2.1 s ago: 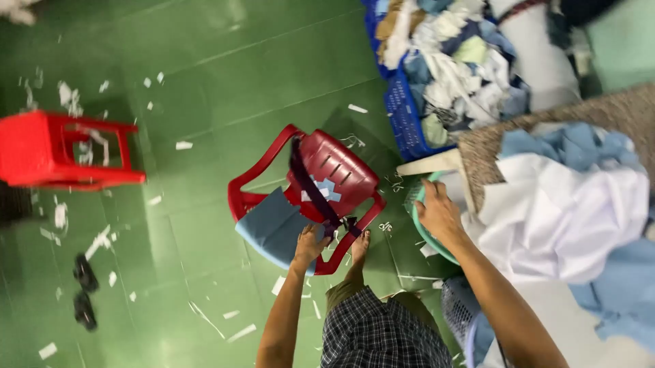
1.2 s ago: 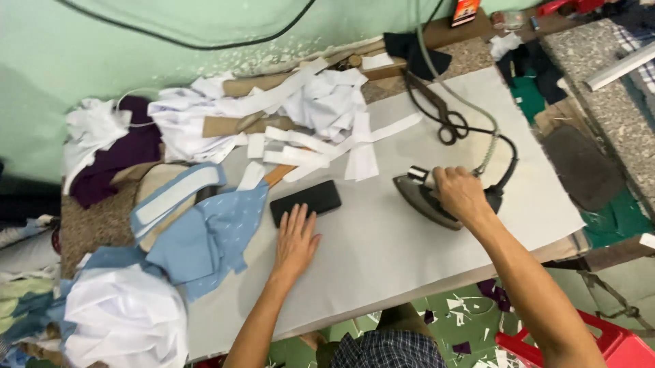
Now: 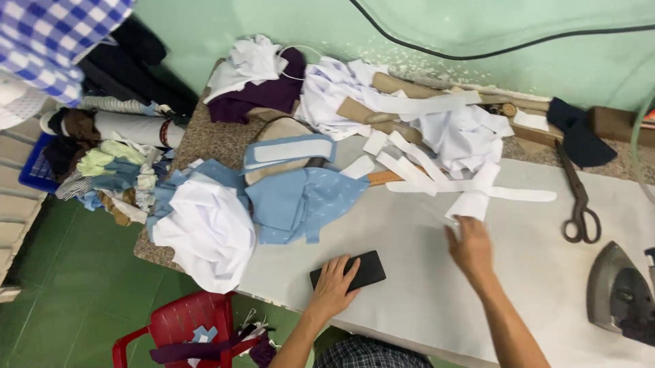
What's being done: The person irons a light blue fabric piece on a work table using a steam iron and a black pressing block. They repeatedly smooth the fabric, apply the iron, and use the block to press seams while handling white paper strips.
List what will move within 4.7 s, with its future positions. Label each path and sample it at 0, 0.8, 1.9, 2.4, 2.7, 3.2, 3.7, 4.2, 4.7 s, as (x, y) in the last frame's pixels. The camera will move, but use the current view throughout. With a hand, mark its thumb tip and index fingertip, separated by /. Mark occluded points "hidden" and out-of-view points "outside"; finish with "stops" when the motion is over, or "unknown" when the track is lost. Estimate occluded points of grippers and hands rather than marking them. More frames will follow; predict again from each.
black pressing block: (349, 273) (256, 200) (271, 162) stops
large light blue fabric piece: (302, 202) (342, 249) (434, 289) (438, 290) (427, 274) (435, 290) (477, 233) (442, 243) (417, 269)
wide white paper strip: (356, 169) (356, 169) (377, 201) (400, 130) stops
left hand: (359, 287)/(358, 260) (260, 218)/(243, 191) (379, 210)/(377, 198) (414, 239)/(416, 232) (434, 340)/(432, 322) (366, 263)/(384, 255) (278, 198)/(280, 168) (355, 254)/(364, 237) (304, 279)/(316, 269)
right hand: (449, 228)/(455, 216) (399, 270)/(401, 288) (523, 328)/(535, 317) (504, 348)/(520, 336) (473, 323)/(471, 319) (502, 311)/(493, 297) (629, 282)/(617, 257) (531, 316)/(524, 297) (539, 344)/(527, 321)

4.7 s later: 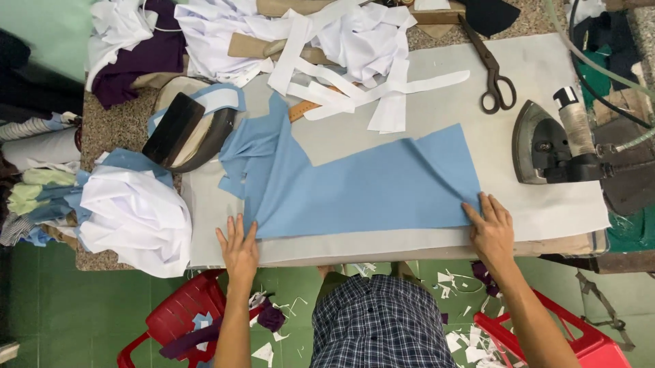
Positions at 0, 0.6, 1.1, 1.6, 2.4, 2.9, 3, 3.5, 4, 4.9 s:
long white strip with rounded ends: (389, 89) (389, 89) (389, 89) (389, 89) (387, 87) (359, 138) (345, 167) (314, 132) (329, 125) (329, 137)
curved white paper strip: (322, 96) (322, 96) (322, 96) (322, 96) (322, 96) (322, 96) (322, 96) (322, 96) (310, 96) (268, 174)
left hand: (249, 236)/(257, 222) (241, 190)/(228, 179) (274, 198)/(258, 183) (258, 206)/(241, 193) (320, 186)/(302, 165) (336, 176)/(355, 160) (328, 168)/(360, 152) (260, 123)/(273, 120) (290, 142)/(314, 140) (248, 156)/(256, 153)
right hand: (478, 220)/(465, 203) (441, 172)/(457, 150) (439, 168)/(459, 149) (468, 199)/(481, 185) (389, 76)/(389, 90) (362, 150)/(360, 156) (358, 180)/(356, 182) (363, 116)/(362, 107) (302, 123)/(306, 119) (361, 153)/(363, 144)

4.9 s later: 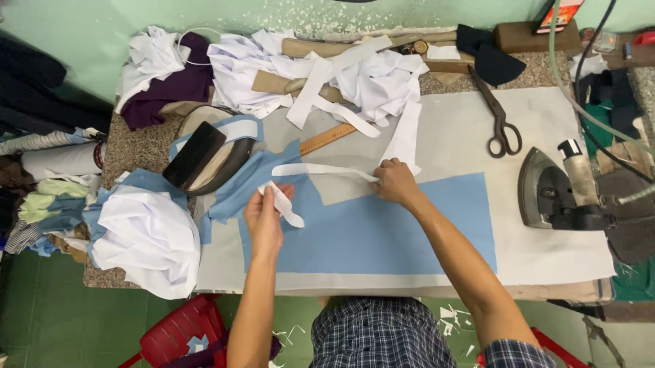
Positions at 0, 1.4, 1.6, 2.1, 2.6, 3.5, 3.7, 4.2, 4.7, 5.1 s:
steam iron: (556, 192) (556, 192) (556, 192) (556, 192) (556, 192) (541, 227) stops
long white strip with rounded ends: (343, 171) (381, 255) (362, 256) stops
curved white paper strip: (283, 203) (334, 137) stops
left hand: (268, 187)/(276, 184) (311, 252)/(311, 253) (268, 243)/(265, 240) (271, 237)/(258, 220) (235, 283)/(215, 266) (450, 310)/(446, 288) (459, 347)/(463, 327) (462, 283)/(441, 254) (464, 285)/(446, 256) (435, 290)/(417, 262)
right hand: (373, 187)/(376, 179) (459, 264)/(469, 259) (468, 250)/(482, 235) (429, 253)/(437, 233) (550, 231)/(563, 217) (551, 220)/(565, 210) (550, 226)/(559, 211) (557, 240)/(569, 214) (586, 265)/(580, 220) (542, 234)/(547, 215)

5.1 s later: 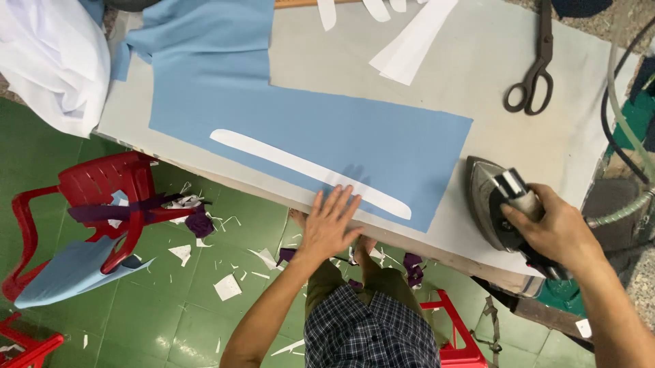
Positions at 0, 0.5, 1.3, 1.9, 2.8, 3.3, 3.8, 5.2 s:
steam iron: (506, 208) (405, 202) (409, 204) (401, 199) (378, 191) (374, 189) (357, 181) (332, 170)
left hand: (365, 229)/(359, 194) (314, 193)/(306, 162) (317, 201)/(311, 179) (322, 198)/(316, 165) (263, 187)/(240, 164) (269, 173)/(260, 141) (267, 172)/(258, 142) (257, 172)/(244, 140)
right hand: (508, 211)/(524, 194) (390, 219)/(397, 190) (392, 218)/(403, 193) (384, 217)/(395, 189) (425, 231)/(398, 207) (367, 204)/(369, 174) (343, 194)/(351, 169) (319, 187)/(326, 158)

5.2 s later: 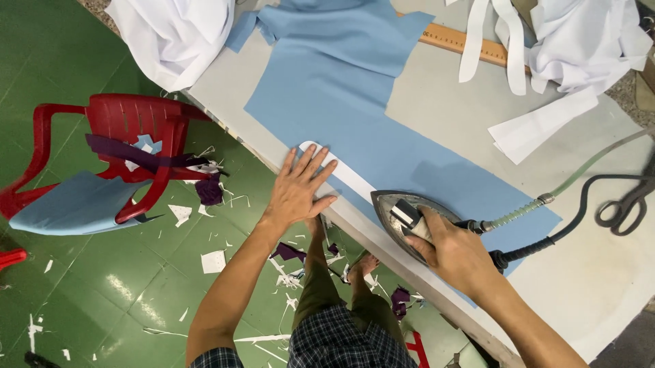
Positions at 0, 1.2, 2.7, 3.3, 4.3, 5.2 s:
steam iron: (420, 225) (395, 204) (337, 146) (336, 163) (315, 150) (324, 162)
black pressing block: hidden hidden outside (267, 221) (411, 236) (407, 235)
left hand: (339, 196)/(339, 161) (316, 174)/(314, 141) outside (255, 234)/(259, 227) (428, 264)/(445, 239) (432, 262)/(445, 238)
right hand: (409, 241)/(421, 212) (380, 215)/(398, 191) (308, 154)/(333, 151) (311, 158)/(324, 134) (285, 144)/(314, 130) (293, 154)/(319, 142)

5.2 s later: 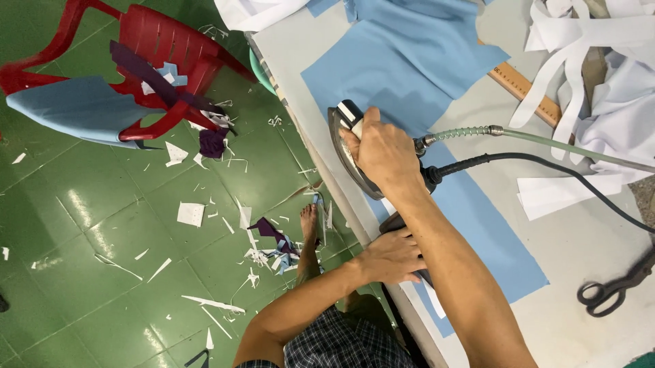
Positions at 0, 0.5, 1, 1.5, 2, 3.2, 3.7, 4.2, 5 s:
steam iron: (366, 151) (361, 142) (356, 133) (354, 133) (363, 134) (408, 203) (427, 252) (427, 260) (456, 305)
black pressing block: (409, 248) (417, 249) (415, 250) (415, 249) (410, 248) (335, 117) stops
left hand: (419, 282)/(441, 263) (421, 281)/(447, 262) (419, 282)/(444, 261) (419, 282)/(445, 263) (429, 278)/(442, 258) (343, 144)/(374, 121) (448, 358)/(450, 336) (473, 364)/(472, 332) outside/(477, 355)
right hand: (342, 133)/(368, 130) (340, 125)/(368, 122) (334, 115)/(361, 112) (334, 114)/(360, 114) (339, 117)/(365, 120) (380, 199)/(401, 195) (401, 240)/(420, 237) (403, 248)/(423, 243) (439, 295)/(456, 294)

